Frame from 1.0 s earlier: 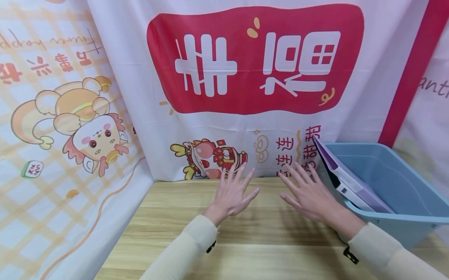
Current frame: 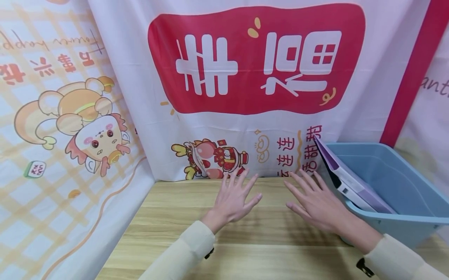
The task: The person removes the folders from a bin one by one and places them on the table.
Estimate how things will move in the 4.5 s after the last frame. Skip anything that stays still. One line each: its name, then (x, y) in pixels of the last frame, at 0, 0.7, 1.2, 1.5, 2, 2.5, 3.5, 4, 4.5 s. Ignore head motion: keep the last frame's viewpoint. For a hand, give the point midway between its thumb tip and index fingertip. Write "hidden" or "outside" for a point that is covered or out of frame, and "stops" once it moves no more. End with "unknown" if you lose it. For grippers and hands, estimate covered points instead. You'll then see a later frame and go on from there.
right hand: (281, 193) (285, 204) (291, 209) (295, 213) (305, 219) (322, 223) (356, 213) (369, 207) (377, 205)

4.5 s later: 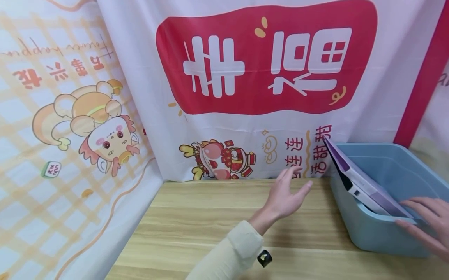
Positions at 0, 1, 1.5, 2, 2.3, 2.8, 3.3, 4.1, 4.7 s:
light purple folder: (366, 183) (366, 183) (366, 183) (366, 183) (366, 183) (372, 181) (374, 179) (376, 178) (381, 176)
left hand: (303, 172) (325, 168) (331, 165) (336, 164) (342, 165) (349, 166) (351, 160) (354, 157) (370, 160)
right hand: (391, 208) (403, 211) (408, 218) unknown

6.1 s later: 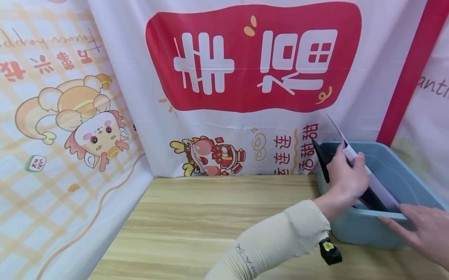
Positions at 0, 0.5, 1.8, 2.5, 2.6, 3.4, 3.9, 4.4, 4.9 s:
light purple folder: (366, 171) (360, 164) (341, 142) (327, 138) (326, 138) (316, 136) (308, 136) (298, 133) (285, 133)
left hand: (352, 149) (344, 147) (308, 128) (282, 124) (279, 124) (268, 125) (260, 126) (249, 127) (237, 128)

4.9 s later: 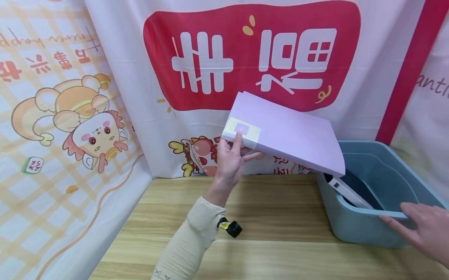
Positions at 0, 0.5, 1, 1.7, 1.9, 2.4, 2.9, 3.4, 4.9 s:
light purple folder: (286, 133) (273, 132) (265, 134) (245, 136) (242, 140) (244, 152) (245, 159) (248, 166) (258, 191)
left hand: (237, 128) (225, 129) (217, 130) (197, 135) (195, 139) (200, 147) (202, 153) (202, 159) (208, 165)

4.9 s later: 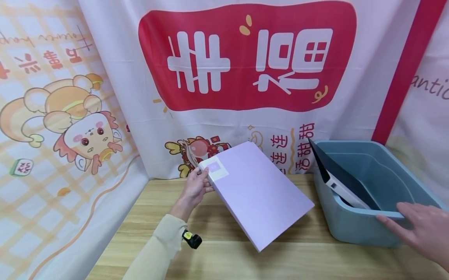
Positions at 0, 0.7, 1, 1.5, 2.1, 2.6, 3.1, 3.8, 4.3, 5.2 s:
light purple folder: (257, 192) (266, 200) (272, 204) (280, 208) (289, 211) (293, 214) stops
left hand: (206, 166) (217, 165) (223, 166) (235, 168) (245, 170) (250, 174) (252, 182) (252, 190) (255, 190) (255, 187)

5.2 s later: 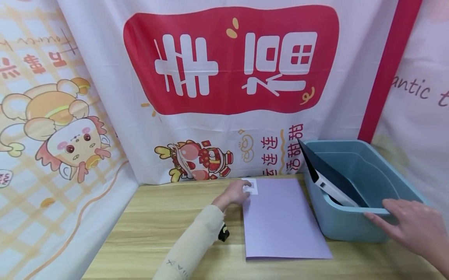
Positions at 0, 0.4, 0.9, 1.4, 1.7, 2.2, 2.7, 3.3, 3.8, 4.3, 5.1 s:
left hand: (247, 189) (247, 185) (251, 184) (258, 184) (260, 181) (268, 180) (276, 182) (296, 183) (309, 183) (314, 180) (321, 181)

